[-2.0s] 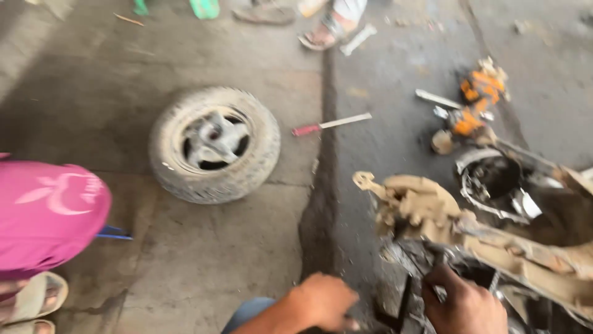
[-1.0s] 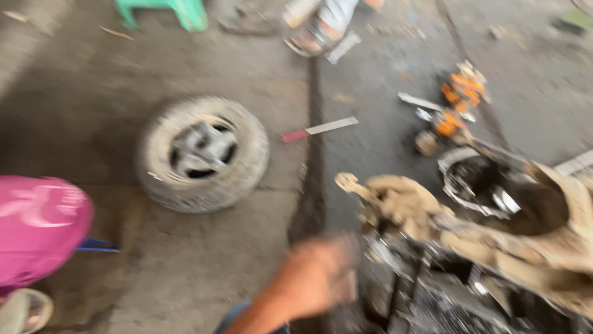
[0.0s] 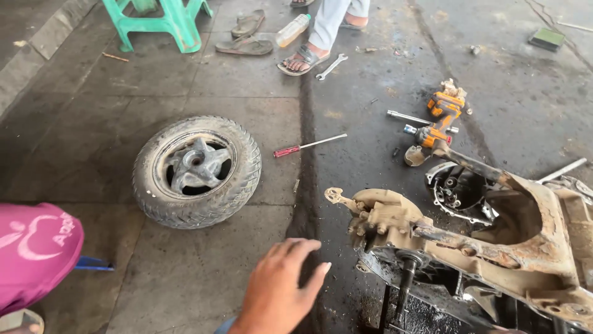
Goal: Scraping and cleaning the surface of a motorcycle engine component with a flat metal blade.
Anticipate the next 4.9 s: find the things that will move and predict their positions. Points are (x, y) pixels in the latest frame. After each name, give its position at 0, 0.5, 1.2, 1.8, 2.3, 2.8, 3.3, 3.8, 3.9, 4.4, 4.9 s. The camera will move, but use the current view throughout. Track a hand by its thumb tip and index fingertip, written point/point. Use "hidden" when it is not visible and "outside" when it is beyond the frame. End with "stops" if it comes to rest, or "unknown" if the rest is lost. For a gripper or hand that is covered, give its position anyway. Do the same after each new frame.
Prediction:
flat metal scraper blade: hidden hidden outside outside (476, 318) (473, 316) (477, 314) (471, 304) (482, 328) (478, 314) (460, 303)
left hand: (332, 276)/(323, 254) outside/(325, 330) (324, 322)/(323, 293) (319, 317)/(320, 289) (316, 315)/(315, 287) (315, 315)/(314, 287) (316, 315)/(314, 286) (314, 316)/(314, 287) (313, 316)/(312, 288) stops
right hand: (483, 326)/(483, 323) outside outside outside outside outside outside (486, 330)/(485, 319) (504, 333)/(503, 324) outside (472, 322)/(484, 323)

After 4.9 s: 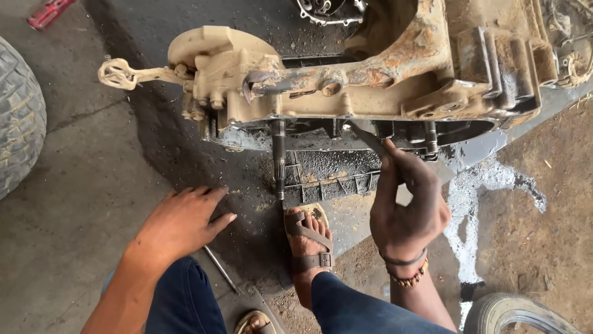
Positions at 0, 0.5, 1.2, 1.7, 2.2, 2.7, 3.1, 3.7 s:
flat metal scraper blade: (371, 141) (370, 142) (358, 145) (355, 154) (323, 123) (344, 161) (487, 183) hidden
left hand: (230, 217)/(220, 188) (227, 219)/(220, 188) (227, 219)/(217, 192) (227, 223)/(218, 193) (225, 226)/(216, 196) (219, 225)/(212, 188) (220, 218)/(202, 184) (151, 253)/(136, 226)
right hand: (387, 157)/(398, 154) (375, 167)/(380, 169) (384, 168)/(381, 171) (381, 180)/(371, 180) (324, 160)/(311, 153) (387, 185)/(374, 185) (335, 246)/(337, 238) (314, 264)/(325, 251)

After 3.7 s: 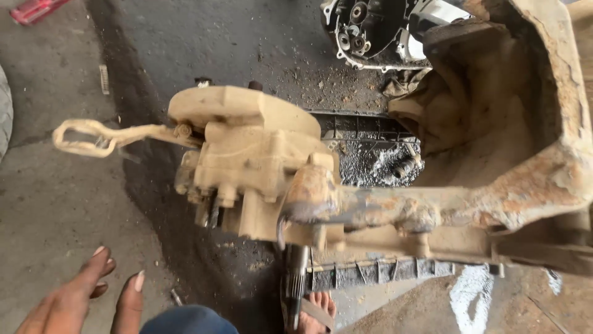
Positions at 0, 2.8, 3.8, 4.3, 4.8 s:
flat metal scraper blade: hidden hidden (495, 274) (468, 310) outside
left hand: (111, 294)/(101, 255) outside outside outside outside

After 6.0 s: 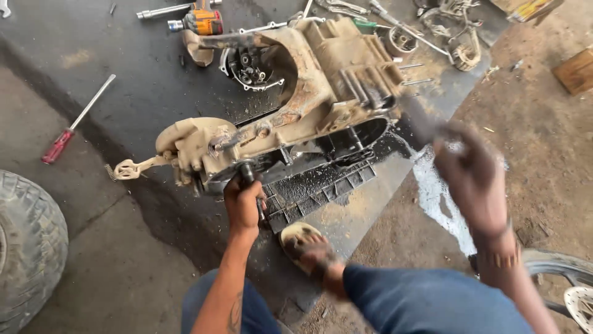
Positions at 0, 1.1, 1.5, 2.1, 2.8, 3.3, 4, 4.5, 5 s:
flat metal scraper blade: (422, 122) (394, 85) (411, 75) (394, 67) (393, 76) (397, 96) (373, 82) (374, 94) (395, 105)
muddy engine casing with swingarm: (285, 121) (284, 146) (274, 147) (265, 146) (256, 143) (259, 144) (260, 146) (259, 150) (259, 153)
left hand: (258, 183)/(261, 182) (255, 187)/(254, 191) (254, 190)/(256, 183) (252, 194)/(254, 182) (249, 194)/(250, 185) (248, 194)/(251, 182) (249, 195)/(250, 184) (247, 197)/(247, 189) (246, 198)/(248, 190)
right hand: (427, 154)/(428, 135) (434, 85)/(417, 83) (437, 71)/(422, 68) (423, 67)/(411, 61) (419, 95)/(409, 79) (419, 123)/(414, 106) (390, 112)/(386, 91) (389, 113)/(384, 98) (428, 114)/(420, 103)

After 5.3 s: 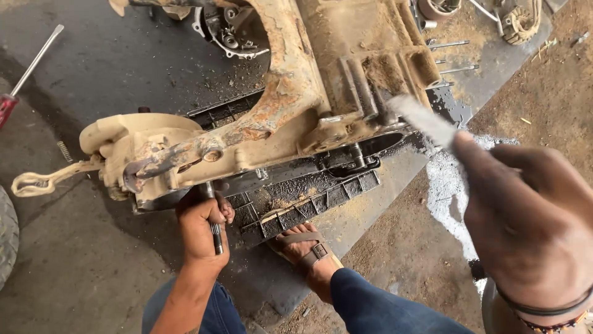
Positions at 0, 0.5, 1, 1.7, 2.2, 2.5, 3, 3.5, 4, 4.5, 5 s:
flat metal scraper blade: (424, 121) (391, 94) (401, 107) (428, 89) (526, 16) (402, 107) (409, 102) (384, 82) (423, 75) (413, 57) (409, 52)
left hand: (218, 212)/(217, 206) (217, 213)/(213, 214) (217, 209)/(209, 221) (216, 211)/(209, 218) (218, 211)/(213, 216) (219, 212)/(211, 220) (216, 211)/(211, 219) (217, 210)/(213, 212) (215, 212)/(214, 209) (216, 213)/(214, 206) (213, 214)/(216, 199)
right hand: (468, 163)/(457, 137) (447, 136)/(423, 111) (451, 139)/(439, 118) (483, 127)/(477, 108) (491, 108)/(467, 92) (465, 142)/(438, 117) (463, 141)/(456, 119) (424, 125)/(407, 99) (457, 115)/(466, 83) (450, 60)/(453, 45) (446, 45)/(447, 32)

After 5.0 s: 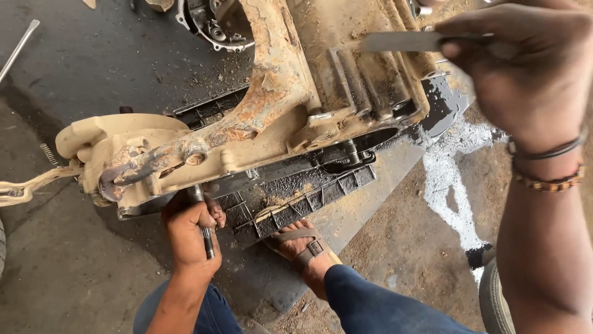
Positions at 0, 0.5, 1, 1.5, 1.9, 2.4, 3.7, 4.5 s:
flat metal scraper blade: (408, 42) (394, 50) (377, 43) (415, 38) (415, 53) (476, 92) (460, 34) hidden
muddy engine casing with swingarm: (239, 133) (229, 138) (226, 134) (224, 135) (234, 136) stops
right hand: (447, 33)/(448, 19) (446, 37)/(437, 33) (438, 31)/(422, 30) (469, 32)/(455, 39) (474, 51)/(456, 50) (492, 90)/(484, 77) (516, 40)/(501, 32) unknown

